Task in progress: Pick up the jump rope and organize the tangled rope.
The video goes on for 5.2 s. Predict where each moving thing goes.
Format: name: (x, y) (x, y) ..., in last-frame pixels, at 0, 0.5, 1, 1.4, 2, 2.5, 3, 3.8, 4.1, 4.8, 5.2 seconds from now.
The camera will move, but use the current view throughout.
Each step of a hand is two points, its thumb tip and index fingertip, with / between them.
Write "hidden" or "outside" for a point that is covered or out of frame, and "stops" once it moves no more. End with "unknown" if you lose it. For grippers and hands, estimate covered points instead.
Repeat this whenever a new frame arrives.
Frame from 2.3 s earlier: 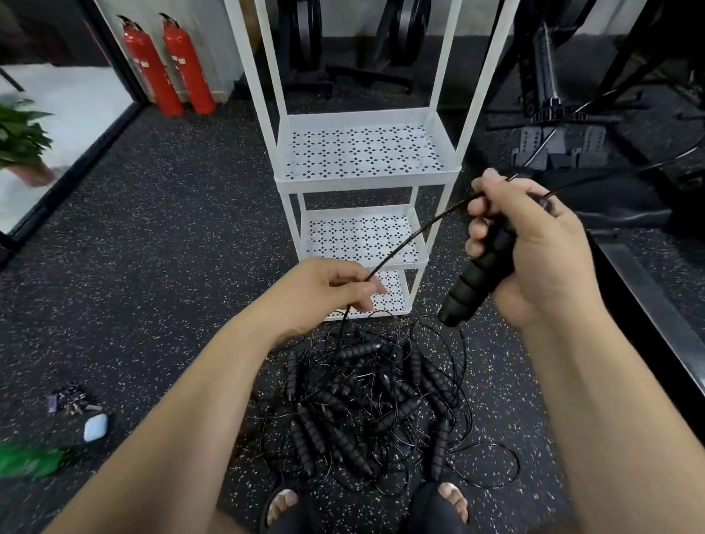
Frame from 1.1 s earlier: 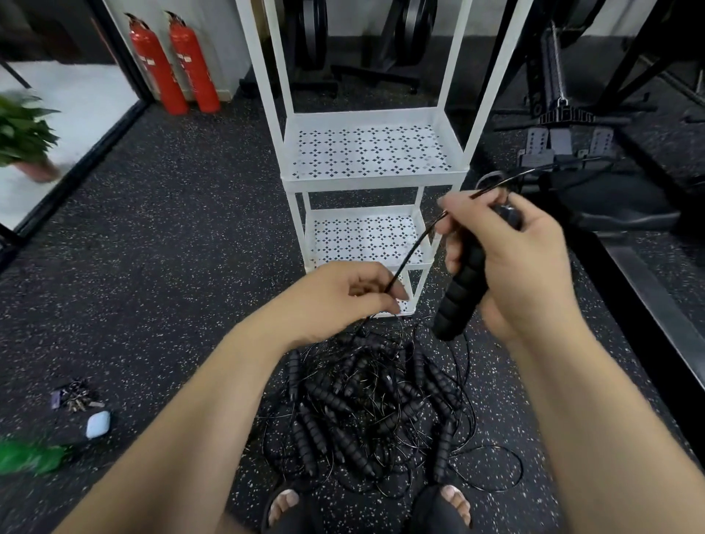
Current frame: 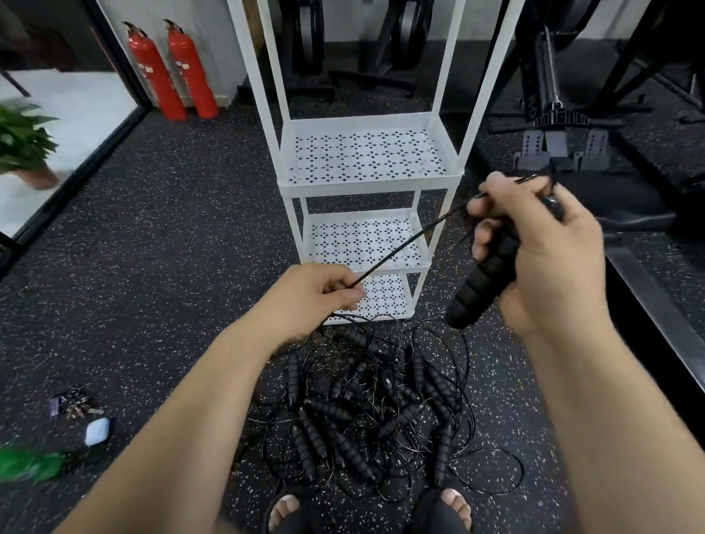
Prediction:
black jump rope with foam handles: (490, 275) (445, 307) (446, 299) (495, 273) (440, 312) (463, 295) (472, 286) (424, 317) (455, 294) (439, 304) (418, 324)
left hand: (364, 293)/(367, 296) (379, 272)/(389, 280) (374, 287)/(377, 284) (352, 283)/(363, 280) (375, 282)/(383, 285) (354, 285)/(367, 284) (357, 270)/(369, 277) (361, 276)/(379, 272) (346, 271)/(364, 270) (364, 262)/(378, 269) (365, 275)/(370, 287)
right hand: (489, 186)/(510, 206) (410, 242)/(415, 242) (421, 229)/(428, 242) (495, 183)/(508, 196) (403, 245)/(403, 256) (438, 214)/(441, 237) (458, 201)/(463, 211) (390, 250)/(396, 263) (438, 217)/(447, 233) (413, 244)/(420, 235) (381, 261)/(379, 266)

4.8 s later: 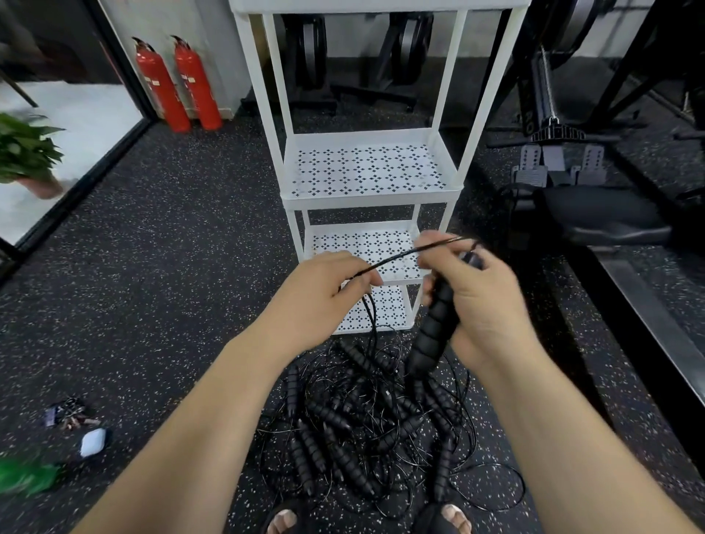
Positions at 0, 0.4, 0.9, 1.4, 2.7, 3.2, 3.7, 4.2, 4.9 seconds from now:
black jump rope with foam handles: (439, 317) (418, 337) (450, 315) (473, 305) (435, 317) (494, 285) (493, 286) (496, 284) (442, 323)
left hand: (365, 275)/(380, 282) (367, 288)/(371, 300) (344, 295)/(358, 293) (350, 288)/(372, 282) (375, 290)/(382, 288) (337, 304)/(340, 303) (408, 337)/(417, 321) (409, 343)/(404, 334) (397, 275)/(401, 270)
right hand: (414, 259)/(420, 249) (383, 274)/(381, 279) (426, 245)/(425, 256) (453, 229)/(457, 242) (410, 250)/(419, 258) (505, 198)/(520, 208) (500, 199)/(519, 210) (507, 197)/(517, 205) (405, 256)/(417, 262)

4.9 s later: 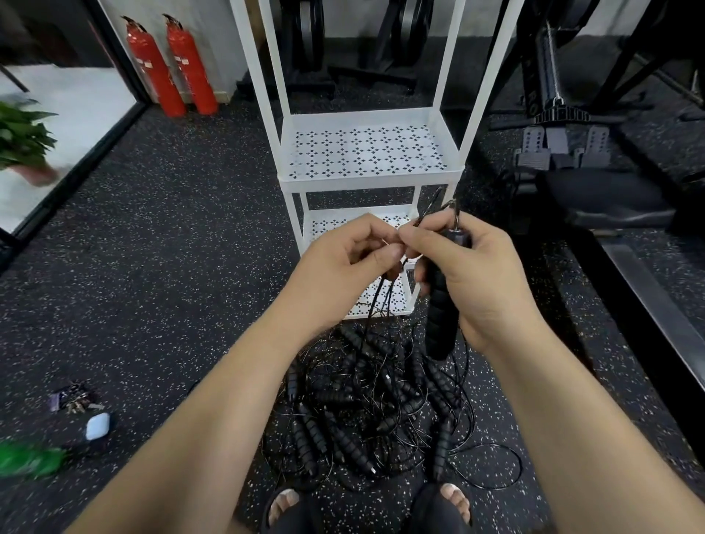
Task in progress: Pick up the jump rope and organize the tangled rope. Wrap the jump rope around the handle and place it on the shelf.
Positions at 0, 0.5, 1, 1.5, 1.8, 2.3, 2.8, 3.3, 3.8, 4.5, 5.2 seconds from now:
black jump rope with foam handles: (442, 303) (499, 264) (478, 280) (447, 296) (485, 272) (468, 286) (462, 284) (496, 270) (494, 270) (424, 321) (349, 309)
left hand: (396, 255)/(400, 250) (377, 291)/(373, 295) (371, 264)/(388, 264) (394, 274)/(404, 272) (381, 293)/(385, 295) (384, 260)/(399, 261) (395, 273)/(402, 273) (369, 340)/(364, 332) (354, 335)/(355, 346) (354, 245)/(370, 261) (297, 200)/(326, 215)
right hand: (405, 235)/(417, 240) (503, 172)/(532, 192) (460, 194)/(466, 195) (414, 228)/(423, 239) (475, 181)/(493, 196) (451, 199)/(451, 197) (442, 204)/(449, 213) (496, 176)/(508, 184) (491, 178)/(508, 191) (416, 282)/(396, 269) (340, 265)/(350, 248)

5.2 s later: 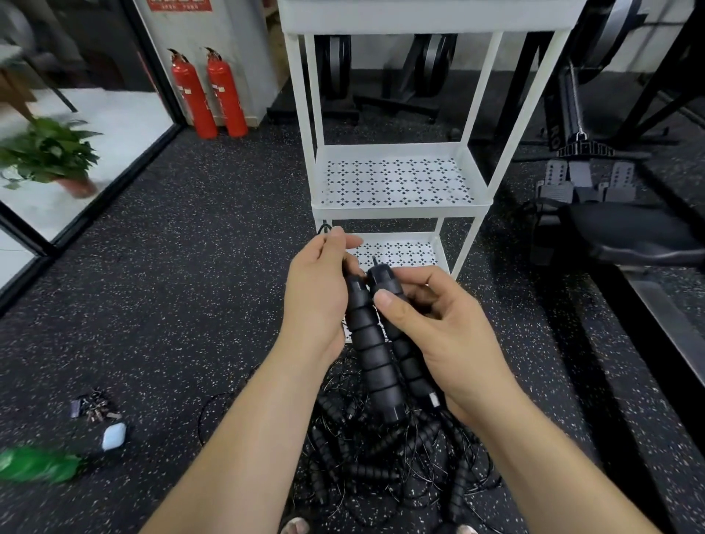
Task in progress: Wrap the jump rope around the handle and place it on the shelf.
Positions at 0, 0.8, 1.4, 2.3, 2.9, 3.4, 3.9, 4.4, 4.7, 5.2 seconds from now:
black jump rope with foam handles: (383, 339) (398, 299) (405, 304) (476, 247) (448, 332) (415, 335) (477, 253) (454, 307) (422, 362) (426, 285)
left hand: (337, 231)/(363, 246) (295, 208)/(304, 238) (348, 183)/(340, 251) (434, 317)/(441, 332) (450, 320)/(430, 335) (406, 294)/(407, 302) (442, 299)/(436, 326) (450, 312)/(424, 327) (448, 334)/(414, 320) (404, 303)/(399, 314)
right hand: (379, 298)/(387, 280) (386, 341)/(390, 308) (407, 384)/(397, 364) (450, 303)/(453, 270) (456, 376)/(448, 331) (455, 402)/(433, 367) (470, 306)/(493, 267) (457, 351)/(458, 320) (457, 410)/(433, 365) (454, 360)/(428, 306)

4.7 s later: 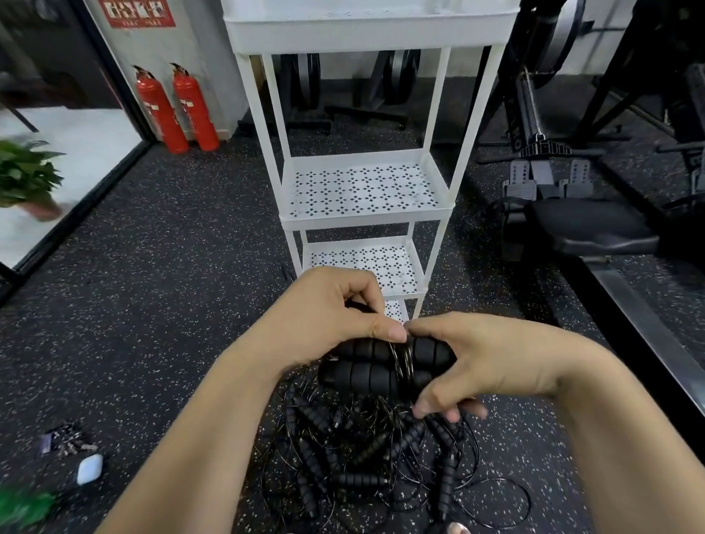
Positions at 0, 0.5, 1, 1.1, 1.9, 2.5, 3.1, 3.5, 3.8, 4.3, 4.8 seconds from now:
black jump rope with foam handles: (386, 366) (387, 291) (426, 257) (432, 256) (387, 367) (399, 255) (434, 228) (420, 241) (417, 244) (426, 276) (382, 361)
left hand: (407, 337)/(377, 325) (369, 309)/(364, 320) (400, 309)/(389, 331) (398, 314)/(390, 333) (385, 322)/(367, 316) (369, 270)/(370, 302) (392, 344)/(406, 351) (389, 337)/(420, 297) (401, 299)/(415, 314) (402, 325)/(394, 347) (397, 336)/(369, 330)
right hand: (421, 410)/(399, 368) (411, 362)/(387, 311) (431, 304)/(443, 277) (438, 301)/(447, 275) (436, 415)/(421, 384) (404, 322)/(400, 285) (423, 278)/(428, 248) (420, 296)/(434, 272) (419, 301)/(431, 275) (444, 316)/(447, 292) (420, 403)/(403, 368)

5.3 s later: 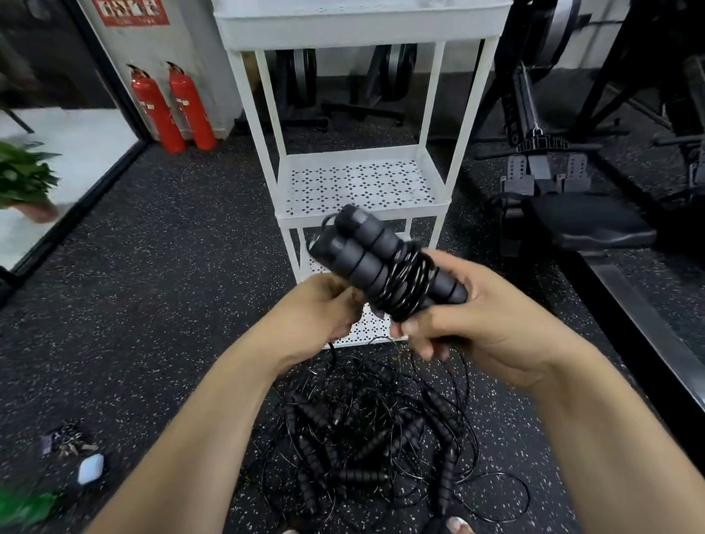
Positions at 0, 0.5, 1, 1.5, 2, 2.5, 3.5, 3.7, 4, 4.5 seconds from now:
black jump rope with foam handles: (390, 271) (436, 224) (436, 219) (408, 245) (416, 252) (395, 300) (412, 235) (416, 247) (395, 309) (358, 311)
left hand: (372, 300)/(364, 327) (407, 353)/(393, 382) (345, 390)/(363, 330) (410, 313)/(423, 318) (413, 328)/(421, 340) (402, 316)/(379, 334) (371, 276)/(376, 312) (378, 303)/(383, 329) (379, 304)/(361, 318) (350, 284)/(346, 291)
right hand: (403, 333)/(394, 295) (431, 277)/(435, 245) (435, 278)/(447, 250) (414, 299)/(427, 272) (419, 304)/(441, 267) (402, 328)/(411, 309) (440, 267)/(434, 252) (444, 271)/(441, 253) (422, 322)/(417, 308) (401, 332)/(377, 322)

